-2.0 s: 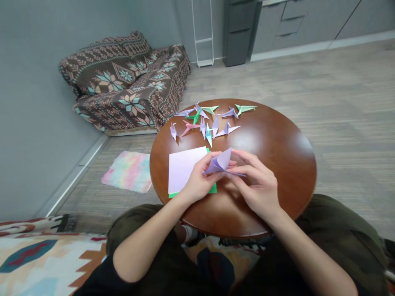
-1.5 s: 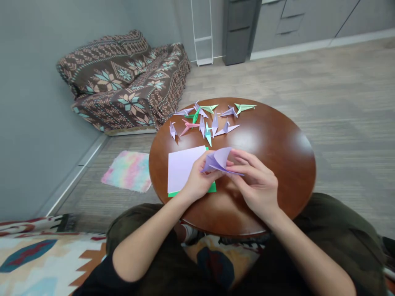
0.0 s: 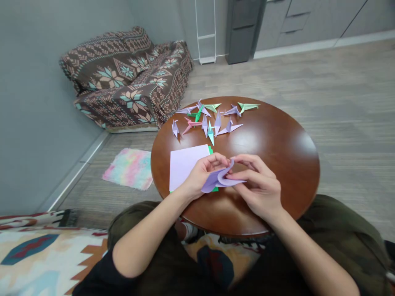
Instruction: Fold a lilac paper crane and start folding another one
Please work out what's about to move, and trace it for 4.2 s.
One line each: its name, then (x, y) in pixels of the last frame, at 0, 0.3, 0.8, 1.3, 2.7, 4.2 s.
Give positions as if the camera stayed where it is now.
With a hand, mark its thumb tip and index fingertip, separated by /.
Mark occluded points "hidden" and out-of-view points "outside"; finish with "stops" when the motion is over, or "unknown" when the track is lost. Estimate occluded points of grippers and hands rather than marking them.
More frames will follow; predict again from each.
partly folded lilac paper: (220, 178) (222, 174) (221, 172) (221, 172) (231, 167) (234, 179)
left hand: (232, 173)/(225, 167) (233, 173)/(230, 164) (231, 174)/(233, 159) (235, 176)/(235, 163) (229, 168)/(227, 170) (231, 168)/(230, 164)
right hand: (231, 179)/(227, 180) (231, 176)/(227, 178) (233, 174)/(228, 175) (233, 173)/(229, 175) (237, 169)/(248, 149) (240, 165)/(249, 166)

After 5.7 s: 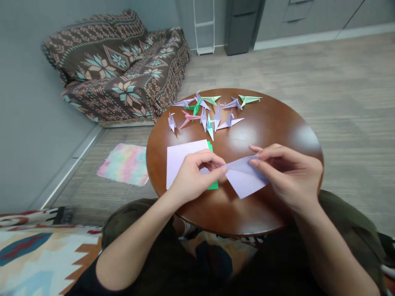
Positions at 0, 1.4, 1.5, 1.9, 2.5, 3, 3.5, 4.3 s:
partly folded lilac paper: (243, 176) (248, 176) (249, 177) (251, 180) (250, 178) (250, 183) (235, 182) (237, 184)
left hand: (230, 170)/(228, 172) (241, 177)/(231, 182) (242, 181)/(235, 183) (245, 184)/(241, 184) (245, 182)/(238, 185) (244, 185)/(237, 189) (237, 179)/(239, 178) (227, 181)/(229, 184)
right hand: (251, 161)/(256, 162) (244, 172)/(249, 162) (244, 173)/(250, 162) (252, 170)/(260, 160) (268, 167)/(270, 169) (258, 179)/(257, 181) (246, 179)/(251, 185) (252, 180)/(255, 184)

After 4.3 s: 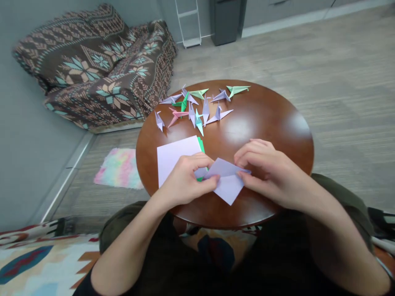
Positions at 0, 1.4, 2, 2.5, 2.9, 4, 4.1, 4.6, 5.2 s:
partly folded lilac paper: (226, 179) (220, 180) (217, 180) (218, 181) (219, 178) (223, 173) (225, 172) (235, 165) (225, 180)
left hand: (217, 177)/(219, 179) (221, 178)/(224, 180) (218, 178)/(217, 180) (221, 178)/(224, 177) (220, 177)/(222, 175) (215, 175)/(218, 175) (214, 175)/(216, 175) (206, 164)/(208, 157) (223, 173)/(221, 170)
right hand: (241, 173)/(243, 177) (230, 176)/(234, 181) (239, 178)/(241, 182) (231, 176)/(235, 180) (232, 171)/(235, 176) (238, 164)/(242, 168) (241, 162)/(244, 166) (252, 157)/(255, 160) (231, 175)/(240, 167)

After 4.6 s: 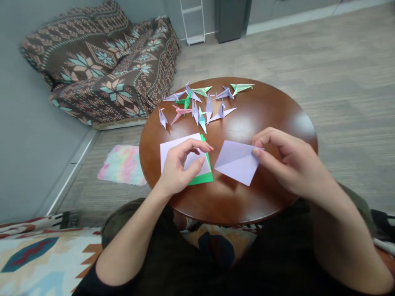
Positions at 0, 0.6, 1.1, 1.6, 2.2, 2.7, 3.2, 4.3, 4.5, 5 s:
partly folded lilac paper: (238, 162) (227, 176) (225, 176) (226, 176) (229, 169) (222, 170) (223, 176) (232, 177) stops
left hand: (208, 160)/(211, 154) (225, 169)/(223, 167) (228, 171)/(216, 162) (229, 173)/(216, 166) (224, 164)/(220, 150) (226, 167)/(217, 161) (231, 163)/(228, 162) (230, 166)/(229, 167) stops
right hand: (254, 154)/(258, 157) (233, 171)/(242, 164) (239, 170)/(240, 167) (240, 165)/(241, 159) (232, 188)/(241, 165) (234, 165)/(238, 159) (231, 162)/(233, 169) (235, 163)/(239, 170) (237, 160)/(240, 168) (243, 158)/(246, 164)

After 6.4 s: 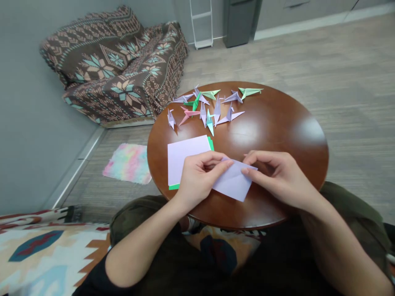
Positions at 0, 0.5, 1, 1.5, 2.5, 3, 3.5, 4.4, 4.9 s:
partly folded lilac paper: (235, 178) (235, 178) (231, 173) (232, 168) (227, 163) (228, 167) (228, 168) (224, 166) (223, 169)
left hand: (236, 163)/(231, 165) (236, 162)/(232, 164) (238, 173)/(233, 166) (230, 174)/(231, 164) (232, 163)/(221, 153) (236, 163)/(229, 163) (227, 155)/(226, 155) (216, 148)/(222, 153) (216, 155)/(222, 155)
right hand: (240, 172)/(245, 178) (241, 171)/(246, 178) (238, 170)/(239, 177) (242, 164)/(243, 171) (229, 177)/(226, 176) (227, 178)/(225, 175) (227, 178)/(225, 172) (227, 179)/(223, 175) (226, 179)/(233, 186)

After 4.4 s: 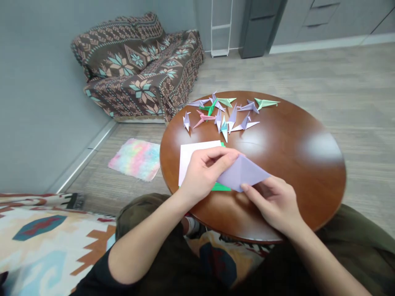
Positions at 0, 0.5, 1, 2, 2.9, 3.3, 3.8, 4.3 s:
partly folded lilac paper: (242, 173) (241, 175) (240, 172) (239, 175) (237, 175) (240, 175) (253, 177) (250, 177)
left hand: (240, 154)/(243, 159) (241, 161)/(243, 162) (230, 159)/(240, 166) (245, 167)/(238, 164) (237, 153)/(241, 159) (244, 164)/(239, 167) (252, 175)/(246, 179) (243, 181)/(242, 183)
right hand: (242, 186)/(238, 181) (241, 185)/(248, 193) (242, 184)/(244, 190) (240, 185)/(237, 183) (241, 186)/(239, 188) (242, 186)/(239, 182) (250, 179)/(249, 180) (250, 181)/(245, 180)

